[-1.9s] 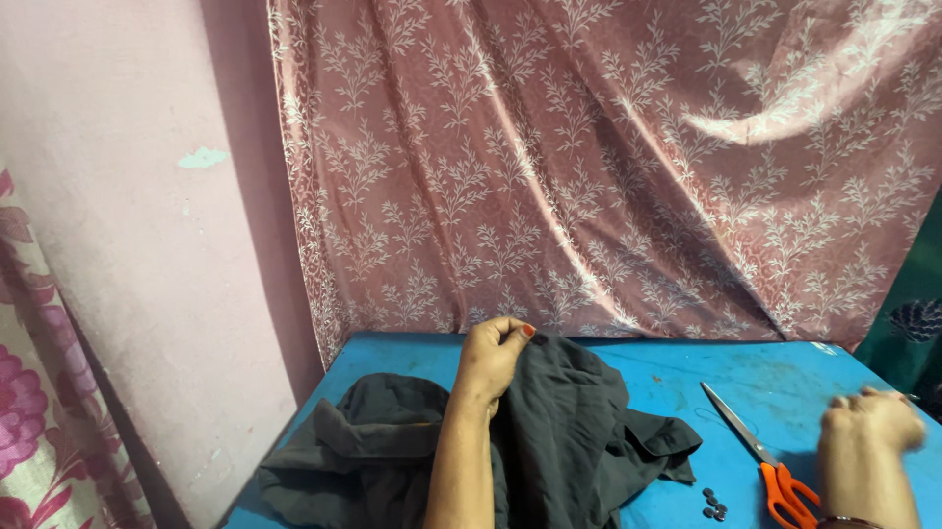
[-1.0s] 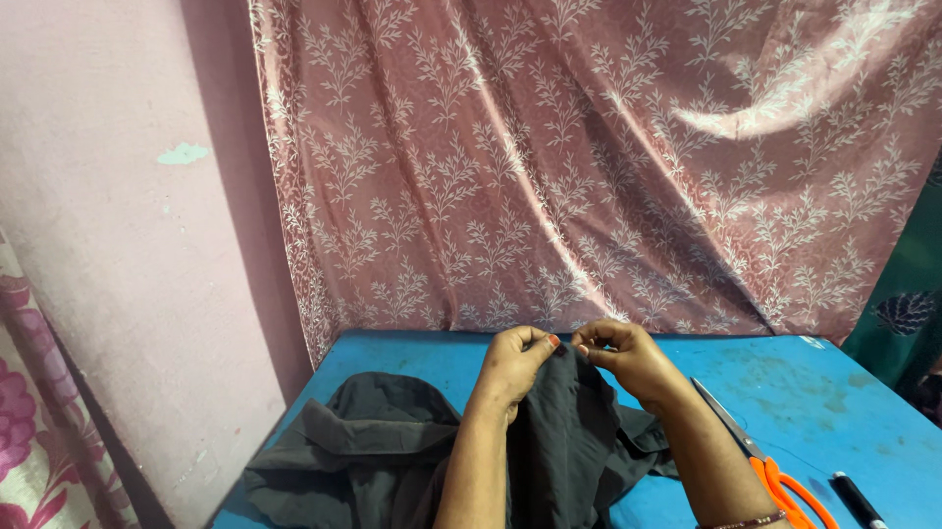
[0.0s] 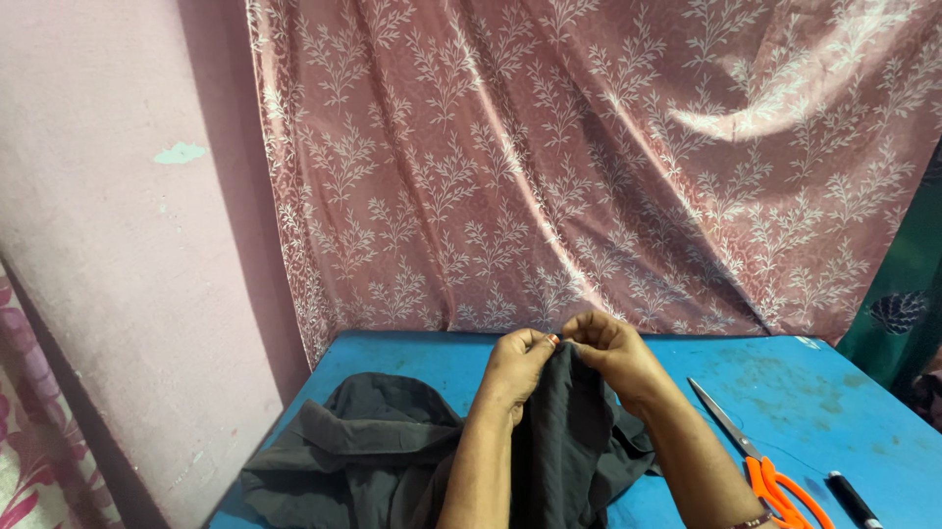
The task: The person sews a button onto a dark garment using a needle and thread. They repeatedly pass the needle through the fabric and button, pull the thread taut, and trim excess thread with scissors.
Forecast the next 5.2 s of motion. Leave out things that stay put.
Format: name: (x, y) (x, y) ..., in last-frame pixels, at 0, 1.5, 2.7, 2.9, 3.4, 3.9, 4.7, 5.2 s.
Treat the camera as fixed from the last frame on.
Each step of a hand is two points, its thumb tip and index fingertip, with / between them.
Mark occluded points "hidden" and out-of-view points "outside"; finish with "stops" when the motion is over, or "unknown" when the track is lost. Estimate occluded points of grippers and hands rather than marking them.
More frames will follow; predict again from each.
sewing needle with black thread: (565, 339) hidden (537, 336) (536, 335) (549, 339) (576, 321) (558, 324) (566, 328)
left hand: (554, 336)/(558, 346) (504, 327)/(501, 338) (525, 325)/(523, 328) (526, 325)/(523, 329) (542, 328)/(537, 327) (542, 331)/(553, 332) (519, 324)/(510, 301) (569, 343)/(554, 328)

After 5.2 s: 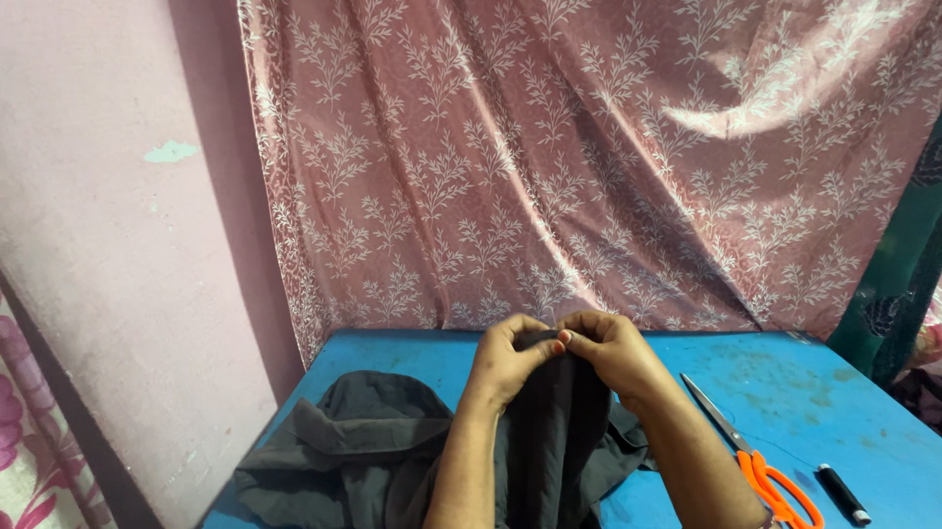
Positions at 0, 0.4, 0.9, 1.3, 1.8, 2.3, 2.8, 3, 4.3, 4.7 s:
dark grey shirt: (515, 441) (513, 440) (497, 440) (493, 441) (506, 438) stops
sewing needle with black thread: (558, 325) (565, 334) (870, 333) (887, 322) (544, 342) (579, 326) (565, 337) (564, 335) (554, 333) (540, 331)
left hand: (561, 339)/(547, 325) (560, 345)/(558, 339) (530, 332)/(533, 328) (515, 326)/(514, 326) (536, 324)/(533, 337) (537, 324)/(540, 337) (544, 328)/(549, 336) (544, 327)/(552, 334) (527, 323)/(535, 318) (520, 323)/(520, 317)
right hand: (560, 334)/(554, 335) (572, 335)/(566, 336) (848, 310)/(853, 315) (823, 305)/(829, 300) (544, 350)/(535, 339) (582, 327)/(573, 314) (569, 342)/(564, 337) (567, 342)/(562, 337) (555, 338)/(544, 328) (539, 333)/(530, 327)

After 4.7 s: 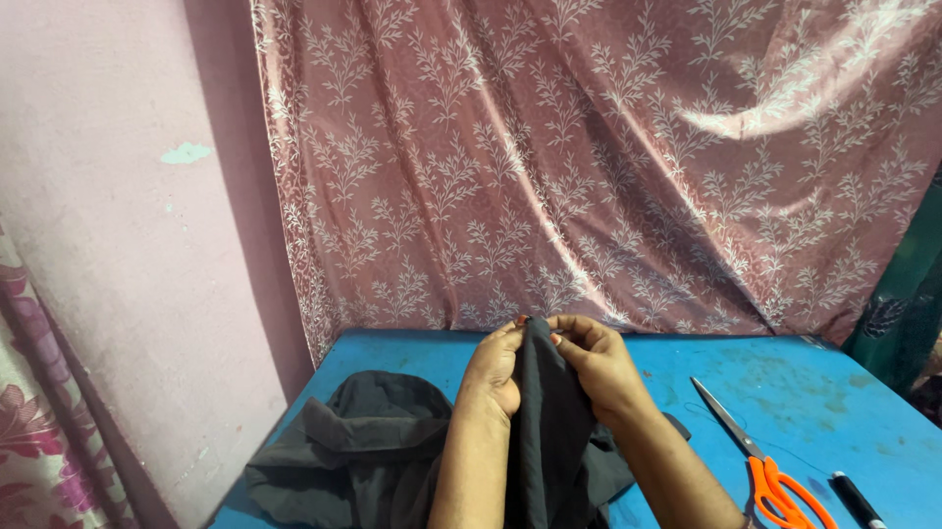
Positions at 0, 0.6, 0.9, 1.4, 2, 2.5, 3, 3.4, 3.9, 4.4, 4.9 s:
sewing needle with black thread: (552, 334) (548, 333) (554, 333) (546, 327) (885, 291) (755, 271) (552, 334) (548, 333) (550, 334) (559, 339) (557, 339)
left hand: (531, 325)/(532, 319) (533, 326)/(533, 320) (530, 316)/(538, 319) (541, 321)/(536, 327) (513, 321)/(512, 330) (531, 321)/(529, 327) (535, 321)/(531, 327) (536, 321)/(531, 327) (540, 324)/(537, 328) (552, 328)/(547, 334) (550, 333)/(551, 334)
right hand: (551, 335)/(542, 329) (546, 335)/(541, 325) (553, 335)/(556, 325) (557, 336)/(557, 325) (866, 289)/(867, 289) (752, 280)/(754, 267) (562, 341)/(558, 331) (562, 342)/(557, 331) (567, 344)/(559, 332) (567, 347)/(566, 337) (555, 347)/(572, 329)

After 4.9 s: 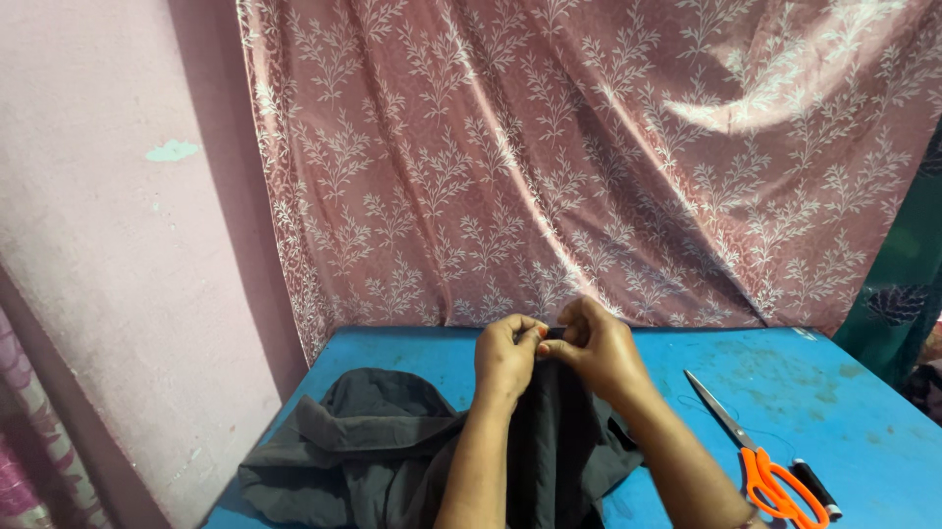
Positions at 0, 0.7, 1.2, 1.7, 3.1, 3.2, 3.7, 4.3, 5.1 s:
dark grey shirt: (518, 439) (514, 435) (515, 436) (514, 434) (521, 430) (523, 429) (522, 430) (523, 432) (451, 443)
sewing needle with black thread: (551, 335) (567, 347) (570, 353) (759, 305) (557, 321) (550, 325) (580, 312) (558, 326) (567, 322)
left hand: (543, 329)/(544, 330) (561, 332)/(562, 330) (563, 337)/(563, 334) (555, 330)/(557, 328) (543, 305)/(538, 328) (541, 307)/(553, 332) (545, 321)/(547, 320) (542, 320)/(539, 315) (550, 325)/(551, 321)
right hand: (548, 343)/(565, 325) (573, 341)/(558, 335) (579, 336)/(567, 333) (777, 295)/(780, 297) (567, 331)/(571, 319) (559, 337)/(558, 321) (591, 315)/(587, 304) (566, 336)/(561, 328) (572, 328)/(579, 316)

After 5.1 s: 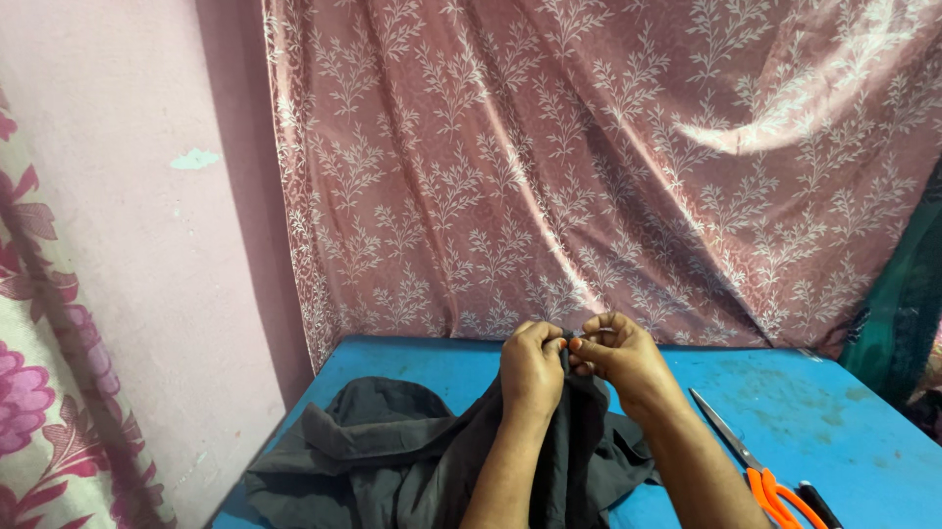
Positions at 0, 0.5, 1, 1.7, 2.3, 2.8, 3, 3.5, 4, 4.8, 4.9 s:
sewing needle with black thread: (573, 336) (580, 350) (573, 346) (903, 258) hidden hidden hidden hidden (672, 307) (544, 384) (544, 383)
left hand: (557, 339)/(557, 335) (571, 359)/(581, 355) (562, 365)/(570, 348) (533, 372)/(543, 359) (518, 373)/(523, 364) (533, 374)/(522, 380) (539, 379)/(521, 382) (534, 380)/(526, 365) (535, 384)/(527, 383) (531, 378)/(533, 379) (531, 378)/(534, 378)
right hand: (577, 342)/(584, 331) (629, 330)/(617, 314) (581, 347)/(586, 341) (929, 261)/(904, 277) outside/(925, 296) outside/(922, 292) outside/(928, 290) outside/(919, 297) (669, 318)/(674, 311) (553, 393)/(548, 388) (553, 393)/(548, 388)

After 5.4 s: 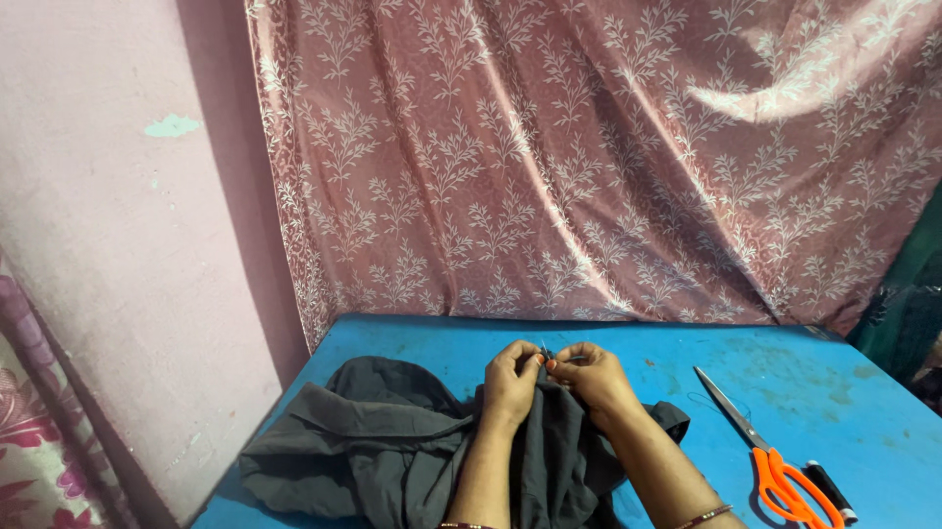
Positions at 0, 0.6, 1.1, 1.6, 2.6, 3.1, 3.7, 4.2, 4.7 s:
sewing needle with black thread: (546, 351) (563, 358) (563, 353) outside (756, 359) (671, 386) stops
orange-handled scissors: (760, 444) (760, 444) (760, 444) (760, 444) (760, 444) (760, 444) (726, 483) hidden (486, 509)
left hand: (539, 355)/(540, 354) (549, 361)/(552, 357) (549, 360)/(550, 356) (542, 357)/(541, 356) (522, 356)/(517, 357) (519, 350)/(515, 354) (528, 349)/(523, 352) (538, 346)/(542, 348) (539, 348)/(545, 350)
right hand: (549, 361)/(556, 359) (591, 338)/(586, 330) (574, 338)/(577, 336) (927, 239)/(927, 248) (757, 356)/(751, 344) (772, 442)/(771, 435) (810, 461)/(799, 429) (728, 461)/(694, 401) (723, 467)/(682, 405)

